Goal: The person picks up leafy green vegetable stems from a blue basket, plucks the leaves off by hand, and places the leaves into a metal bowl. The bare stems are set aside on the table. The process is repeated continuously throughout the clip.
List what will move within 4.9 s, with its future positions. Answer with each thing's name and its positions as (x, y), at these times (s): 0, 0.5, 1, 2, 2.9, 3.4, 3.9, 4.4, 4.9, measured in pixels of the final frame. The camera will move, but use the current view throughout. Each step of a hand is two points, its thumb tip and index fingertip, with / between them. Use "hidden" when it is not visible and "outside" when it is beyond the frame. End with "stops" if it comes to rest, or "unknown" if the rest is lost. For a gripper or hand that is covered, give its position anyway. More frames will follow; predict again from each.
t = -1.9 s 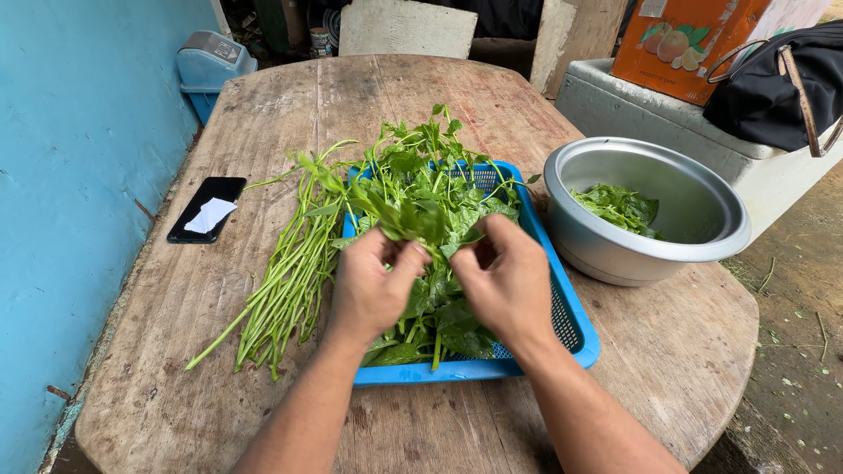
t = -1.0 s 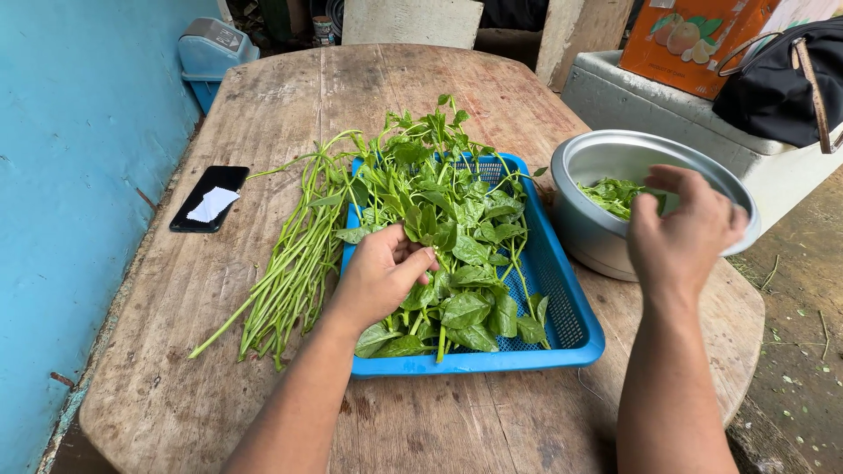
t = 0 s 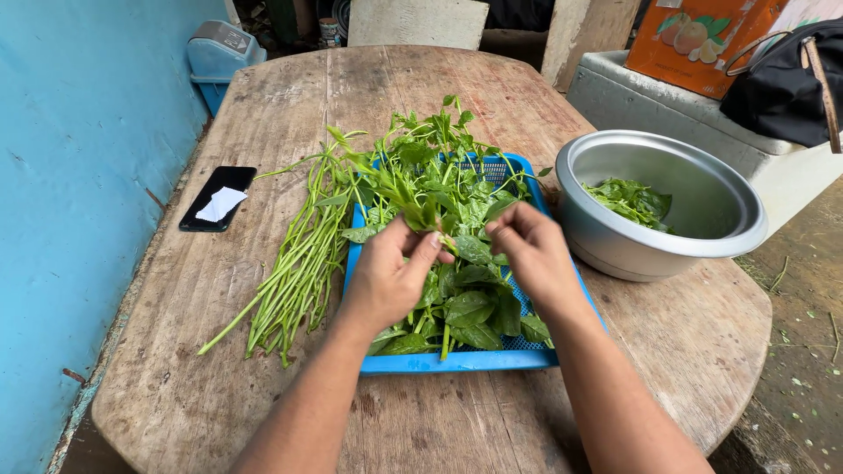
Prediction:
leafy green vegetable stem: (419, 215) (430, 225) (431, 223) (434, 224) (393, 206) (283, 207) (421, 209) (432, 222) (412, 211)
left hand: (436, 240)/(445, 230) (441, 252)/(444, 241) (441, 251)/(445, 243) (442, 248)/(448, 246) (406, 227)/(415, 224) (311, 212)/(324, 211) (432, 235)/(442, 230) (439, 246)/(449, 247) (418, 235)/(424, 240)
right hand: (487, 225)/(492, 234) (494, 236)/(498, 239) (471, 243)/(466, 239) (459, 251)/(465, 255) (462, 269)/(464, 268) (364, 230)/(358, 210) (468, 235)/(448, 224) (450, 256)/(461, 246) (524, 200)/(529, 204)

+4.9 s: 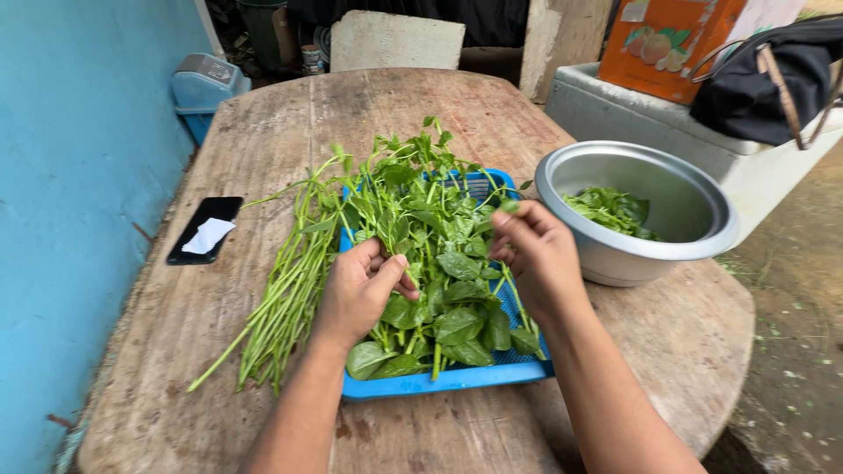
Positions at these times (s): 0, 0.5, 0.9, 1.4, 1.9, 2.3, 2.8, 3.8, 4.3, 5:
leafy green vegetable stem: (393, 234) (415, 242) (424, 246) (421, 243) (411, 244) (416, 240) (423, 246) (416, 231) (406, 237) (414, 240)
left hand: (400, 258)/(407, 263) (423, 273)/(426, 278) (427, 276)/(437, 272) (420, 269)/(422, 280) (409, 262)/(407, 274) (419, 267)/(414, 279) (427, 275)/(423, 286) (408, 262)/(410, 273) (406, 254)/(411, 258) (412, 255)/(411, 255)
right hand: (502, 218)/(507, 221) (507, 213)/(493, 206) (438, 266)/(444, 267) (431, 282)/(441, 276) (439, 282)/(451, 278) (593, 193)/(593, 187) (606, 202)/(613, 194) (434, 268)/(429, 274) (437, 282)/(440, 273) (426, 289)/(465, 298)

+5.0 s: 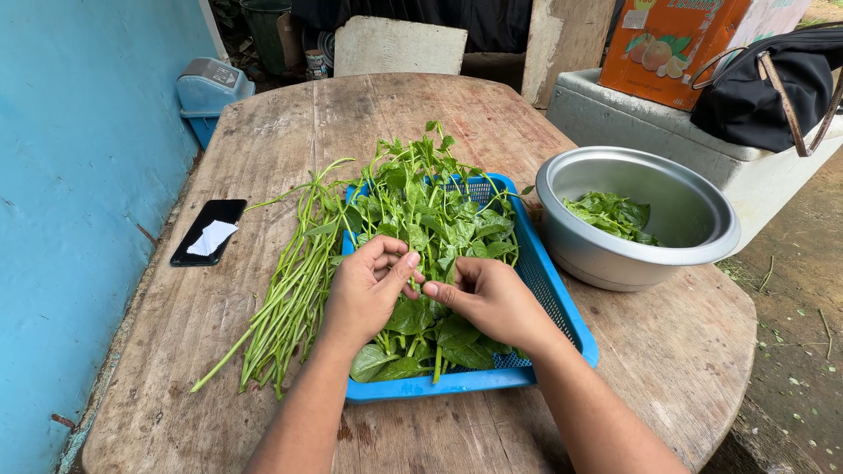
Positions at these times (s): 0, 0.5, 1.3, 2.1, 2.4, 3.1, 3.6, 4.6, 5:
leafy green vegetable stem: (416, 242) (429, 240) (416, 243) (432, 257) (426, 259) (425, 260) (407, 251) (430, 261) (431, 258)
left hand: (414, 257)/(413, 258) (427, 274)/(419, 275) (420, 276)/(420, 272) (433, 292)/(429, 290) (428, 287)/(428, 285) (425, 282)/(423, 290) (411, 267)/(407, 275) (429, 283)/(421, 287) (431, 286)/(420, 285)
right hand: (428, 291)/(466, 301) (438, 301)/(434, 290) (608, 189)/(675, 177) (429, 287)/(441, 276) (433, 287)/(439, 279) (434, 295)/(439, 287) (434, 295)/(441, 288) (592, 217)/(620, 185) (443, 272)/(449, 248)

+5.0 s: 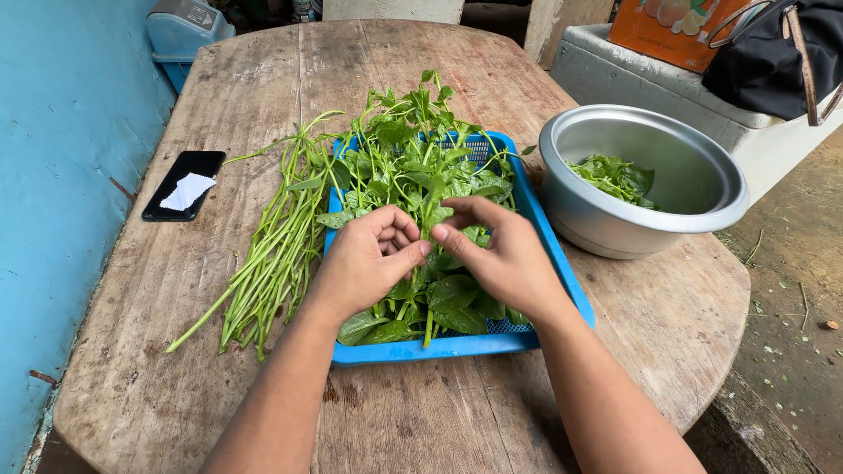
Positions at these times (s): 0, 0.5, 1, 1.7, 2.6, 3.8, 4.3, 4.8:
leafy green vegetable stem: (429, 219) (434, 223) (400, 201) (409, 212) (421, 215) (446, 228) stops
left hand: (429, 248)/(417, 247) (431, 256)/(427, 257) (409, 224)/(408, 227) (411, 233)/(416, 237) (421, 239)/(422, 245) (432, 254)/(432, 260) (434, 258)/(433, 265) (433, 253)/(432, 259)
right hand: (442, 233)/(449, 208) (439, 248)/(443, 242) (440, 269)/(440, 262) (469, 219)/(475, 217) (537, 188)/(541, 177) (446, 255)/(451, 247) (474, 217)/(483, 210) (608, 153)/(621, 148)

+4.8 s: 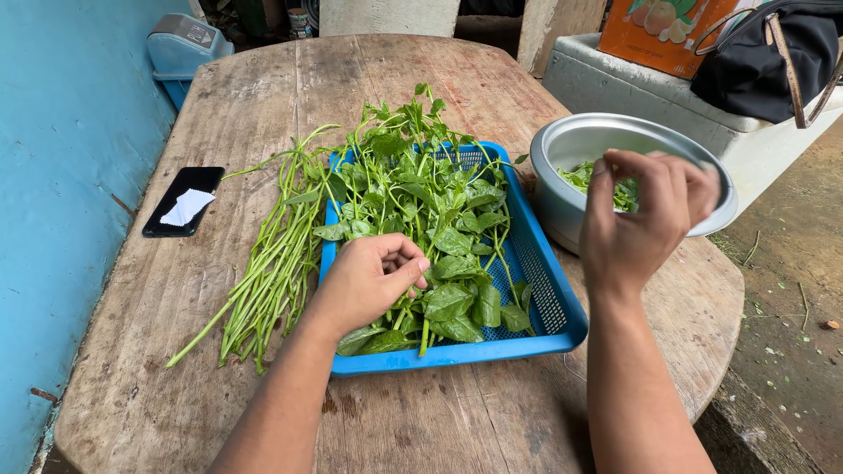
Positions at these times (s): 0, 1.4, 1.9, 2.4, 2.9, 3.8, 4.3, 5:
leafy green vegetable stem: (437, 240) (428, 244) (434, 245) (431, 243) (444, 245) (439, 247) (429, 254) (419, 242)
right hand: (592, 163)/(603, 157) (505, 265)/(513, 275) (544, 201)/(532, 182) (572, 191)/(581, 169) (443, 247)/(450, 243) (439, 260)/(441, 258) (441, 264)/(445, 260) (565, 184)/(570, 181)

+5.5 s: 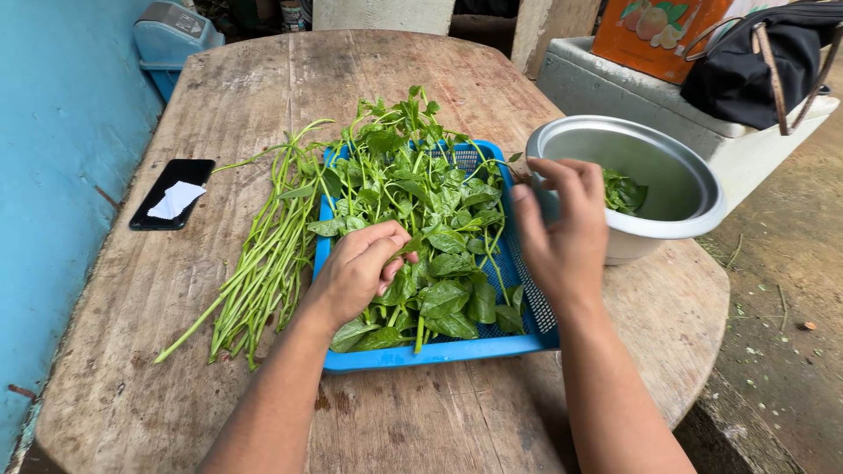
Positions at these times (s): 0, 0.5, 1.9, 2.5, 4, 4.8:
leafy green vegetable stem: (411, 245) (410, 232) (381, 215) (413, 238) (420, 252) (386, 231)
left hand: (397, 237)/(408, 259) (403, 241)/(407, 238) (382, 222)/(383, 225) (413, 251)/(409, 252) (417, 262)/(411, 272) (395, 234)/(393, 249)
right hand: (518, 191)/(532, 167) (420, 249)/(420, 218) (465, 231)/(471, 225) (466, 230)/(465, 217) (426, 267)/(431, 260) (497, 201)/(501, 196)

